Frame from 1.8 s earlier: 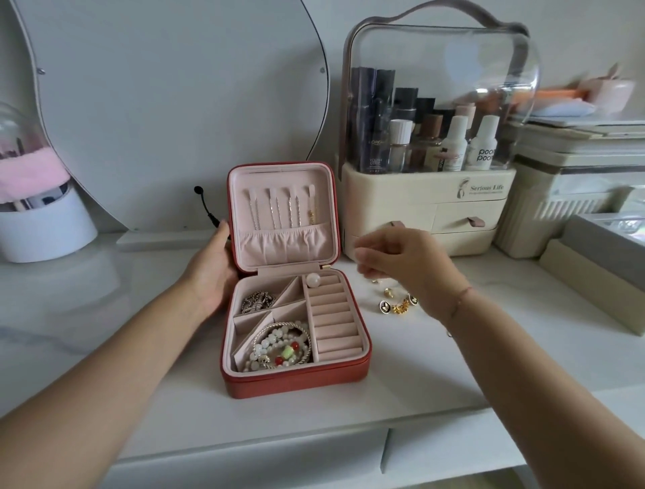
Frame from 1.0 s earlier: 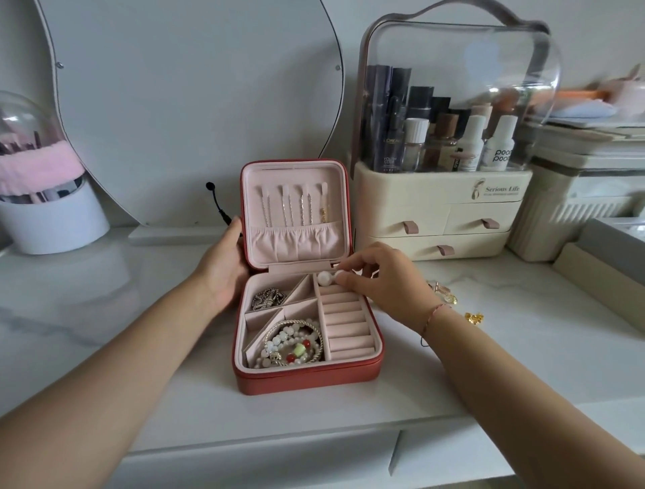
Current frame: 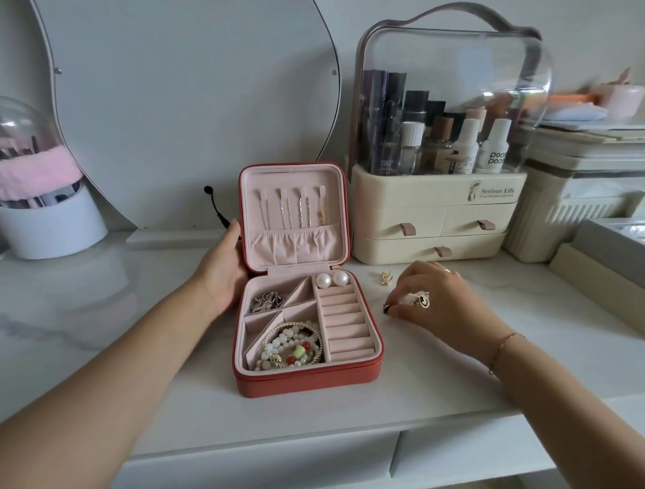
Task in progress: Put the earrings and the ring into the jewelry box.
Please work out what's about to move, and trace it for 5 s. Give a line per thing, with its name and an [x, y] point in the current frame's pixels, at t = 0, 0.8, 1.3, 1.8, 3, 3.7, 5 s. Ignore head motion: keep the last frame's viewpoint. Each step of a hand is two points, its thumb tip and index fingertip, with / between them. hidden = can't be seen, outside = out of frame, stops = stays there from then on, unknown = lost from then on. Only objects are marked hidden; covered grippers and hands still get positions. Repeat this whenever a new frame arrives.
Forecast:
black and gold round earring: [387, 308] [327, 294] stops
right hand: [384, 310]/[385, 308] [321, 284]/[319, 282] [323, 289]/[328, 285] [379, 275]/[379, 272] [349, 286]/[353, 275] [342, 285]/[338, 285] [409, 313]/[408, 296]

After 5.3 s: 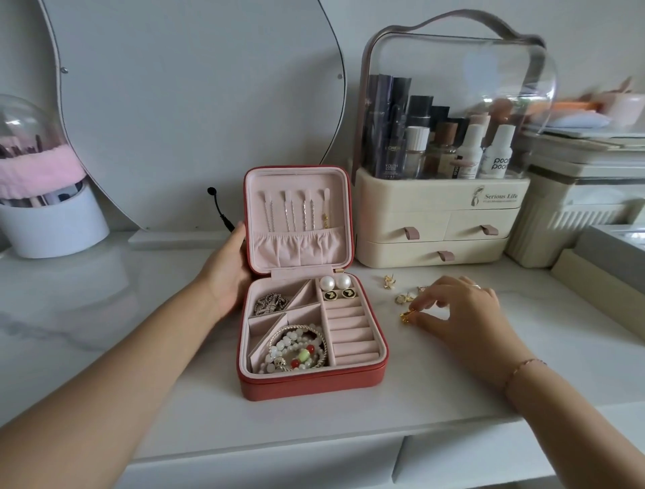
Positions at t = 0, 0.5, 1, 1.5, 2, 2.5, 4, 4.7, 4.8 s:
amber flower earring: [406, 317] [350, 299] [333, 297] [331, 305] stops
amber flower earring: [474, 324] [474, 324] [474, 324] [474, 324] [474, 324] [474, 324] [350, 299] stops
right hand: [402, 316]/[410, 314] [354, 292]/[355, 292] [334, 302]/[331, 290] [343, 302]/[331, 300] [351, 301]/[336, 292] [474, 329]/[474, 314] [355, 299]/[340, 294] [351, 300]/[345, 293] [352, 301]/[346, 296]

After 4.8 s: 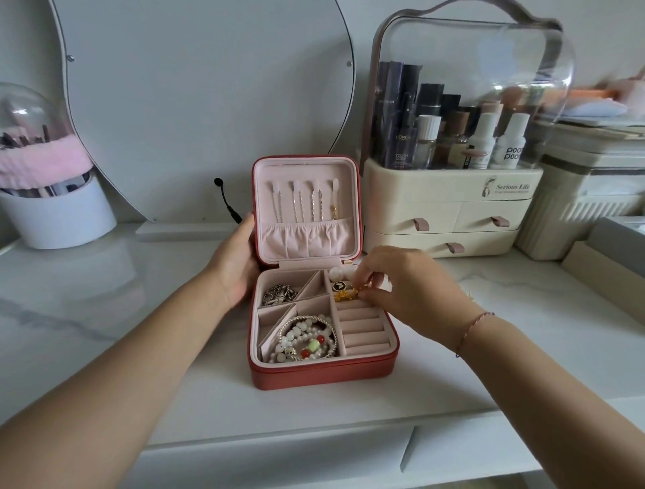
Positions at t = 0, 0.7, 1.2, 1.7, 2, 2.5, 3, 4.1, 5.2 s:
white and gold earring: hidden hidden [461, 294] [420, 298] [392, 301] [342, 307] stops
white and gold earring: [409, 291] [409, 291] [409, 291] hidden hidden hidden hidden hidden [368, 300]
right hand: [361, 292]/[355, 287] [408, 270]/[403, 265] [465, 301]/[458, 295] [343, 288]/[348, 293] [337, 294]/[342, 302] [338, 294]/[351, 304] [348, 294]/[346, 297] [392, 284]/[380, 281] [381, 294]/[373, 293]

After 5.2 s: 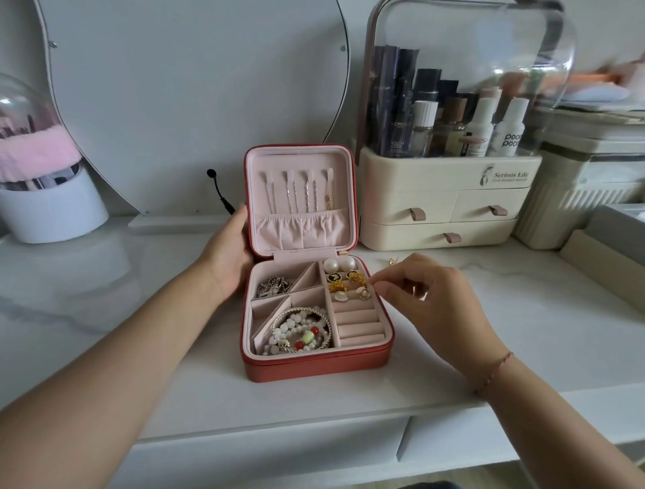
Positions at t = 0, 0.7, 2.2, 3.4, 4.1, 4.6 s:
right hand: [376, 285]/[368, 284] [368, 290]/[355, 292] [351, 274]/[342, 279] [411, 275]/[406, 280] [352, 299]/[342, 299] [324, 297]/[319, 292]

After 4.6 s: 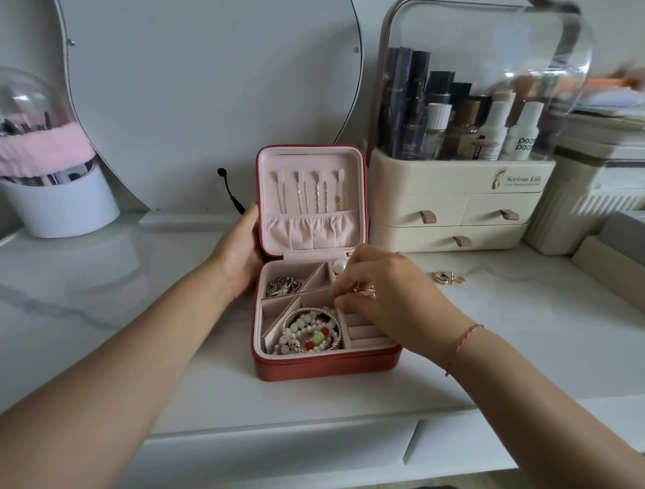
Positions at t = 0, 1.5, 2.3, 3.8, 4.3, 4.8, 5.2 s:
thin gold ring: hidden hidden [404, 270] hidden [355, 321] stops
right hand: [334, 298]/[329, 292] [391, 279]/[384, 276] [402, 271]/[398, 264] [379, 295]/[378, 294] [358, 317]/[352, 315] [361, 311]/[351, 311] [363, 316]/[369, 309]

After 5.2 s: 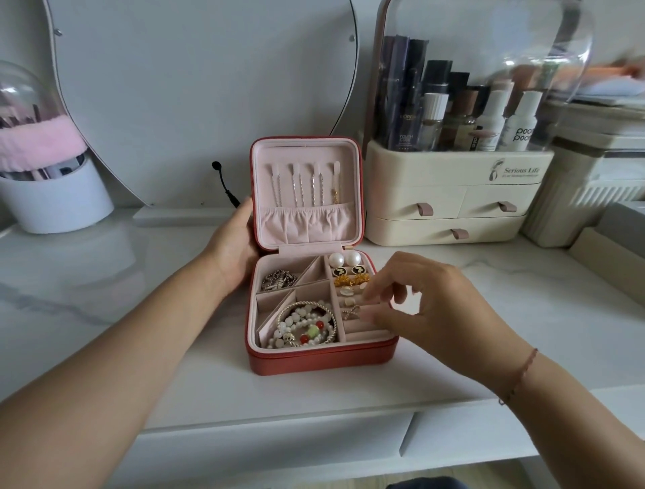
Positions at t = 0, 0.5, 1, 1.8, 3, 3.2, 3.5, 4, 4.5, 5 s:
small gold stud earring: hidden hidden [406, 261] [404, 262] hidden hidden [367, 299] stops
right hand: [359, 310]/[364, 302] [357, 307]/[356, 302] [359, 312]/[341, 311] [408, 255]/[400, 257] [358, 304]/[353, 295] [364, 295]/[352, 289] [370, 295]/[363, 290] [369, 295]/[364, 296] [346, 311]/[349, 307] [433, 260]/[431, 252]

